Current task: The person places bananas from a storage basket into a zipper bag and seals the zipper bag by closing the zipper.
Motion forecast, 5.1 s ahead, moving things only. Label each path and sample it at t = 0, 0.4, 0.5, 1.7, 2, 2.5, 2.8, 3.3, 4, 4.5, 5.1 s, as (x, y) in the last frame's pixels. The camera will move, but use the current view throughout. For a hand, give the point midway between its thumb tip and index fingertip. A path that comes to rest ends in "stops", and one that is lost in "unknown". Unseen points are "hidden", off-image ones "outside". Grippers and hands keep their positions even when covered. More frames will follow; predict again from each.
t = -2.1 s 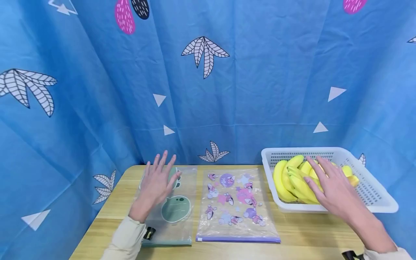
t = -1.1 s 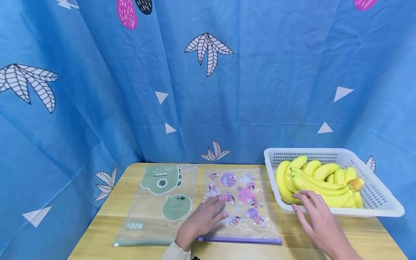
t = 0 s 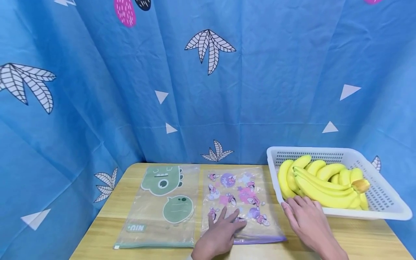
clear zipper bag with purple zipper and pink cartoon print: (238, 205) (238, 200) (238, 199) (199, 174) (177, 173) (181, 167) (191, 177) (201, 183) (209, 184) (217, 193) (216, 189)
left hand: (239, 230) (237, 218) (235, 213) (176, 173) (148, 173) (171, 172) (188, 175) (200, 179) (199, 168) (218, 181) (198, 171)
right hand: (281, 206) (282, 206) (282, 206) (287, 207) (287, 206) (287, 206) (287, 206) (245, 204) (235, 203) (238, 206) (238, 209)

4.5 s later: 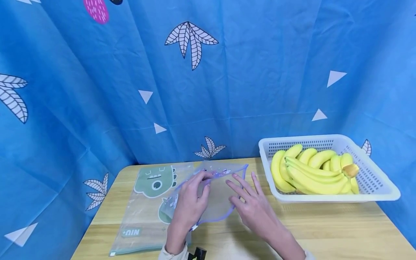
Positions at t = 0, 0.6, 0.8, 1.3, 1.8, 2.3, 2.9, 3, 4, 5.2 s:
clear zipper bag with purple zipper and pink cartoon print: (208, 191) (207, 188) (209, 188) (209, 188) (211, 187) (215, 188) (216, 186) (217, 187) (211, 188) (210, 187)
left hand: (209, 180) (187, 171) (189, 173) (186, 173) (199, 176) (204, 172) (200, 170) (202, 170) (195, 169) (194, 168)
right hand: (230, 203) (230, 206) (230, 207) (233, 203) (238, 197) (239, 196) (240, 198) (239, 199) (363, 157) (343, 168)

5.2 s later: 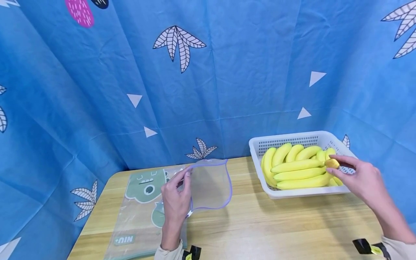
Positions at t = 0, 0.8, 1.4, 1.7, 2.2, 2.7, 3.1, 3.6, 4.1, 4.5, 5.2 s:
clear zipper bag with purple zipper and pink cartoon print: (203, 188) (203, 188) (202, 187) (201, 187) (202, 188) (202, 189) (202, 187) (196, 187) (193, 189) (189, 190) (171, 184)
bunch of three yellow bananas: (304, 174) (307, 174) (308, 167) (310, 168) (305, 175) (299, 167) (269, 177) (231, 177) (221, 189) (219, 201) (211, 202)
left hand: (187, 170) (187, 170) (188, 171) (187, 170) (188, 171) (188, 171) (189, 169) (195, 168) stops
right hand: (328, 163) (333, 170) (333, 153) (336, 156) (333, 166) (330, 157) (297, 164) (255, 175) (233, 199) (227, 205) (225, 211)

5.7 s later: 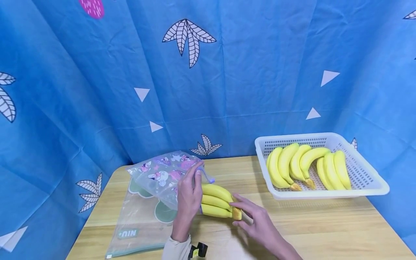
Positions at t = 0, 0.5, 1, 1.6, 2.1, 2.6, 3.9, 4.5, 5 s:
clear zipper bag with purple zipper and pink cartoon print: (173, 181) (185, 183) (198, 191) (203, 191) (203, 194) (209, 195) stops
bunch of three yellow bananas: (215, 200) (217, 182) (208, 189) (207, 187) (206, 192) (211, 194) stops
right hand: (229, 215) (229, 196) (218, 197) (212, 190) (215, 197) (248, 182) (289, 174) (286, 183) (288, 187)

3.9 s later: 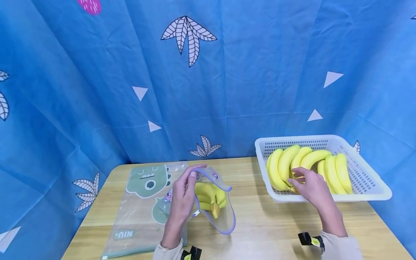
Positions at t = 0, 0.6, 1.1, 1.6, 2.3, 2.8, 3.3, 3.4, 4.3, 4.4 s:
bunch of three yellow bananas: (281, 168) (281, 168) (282, 169) (281, 166) (291, 158) (286, 163) (292, 160) (298, 154) (305, 168) (305, 169)
right hand: (289, 177) (286, 186) (288, 190) (290, 183) (305, 155) (298, 161) (307, 161) (314, 159) (333, 174) (331, 173)

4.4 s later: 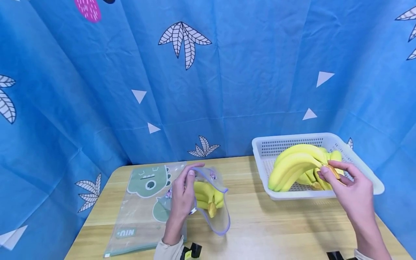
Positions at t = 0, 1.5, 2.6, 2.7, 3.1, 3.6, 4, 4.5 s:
bunch of three yellow bananas: (207, 196) (212, 194) (197, 194) (197, 195) (197, 193) stops
bunch of three yellow bananas: (296, 164) (251, 214) (239, 195) (241, 196) (239, 196) (237, 204) (242, 204) (240, 201)
left hand: (194, 168) (209, 177) (204, 183) (204, 183) (204, 183) (206, 184) stops
right hand: (323, 168) (278, 195) (259, 177) (261, 177) (262, 178) (258, 187) (264, 187) (263, 180)

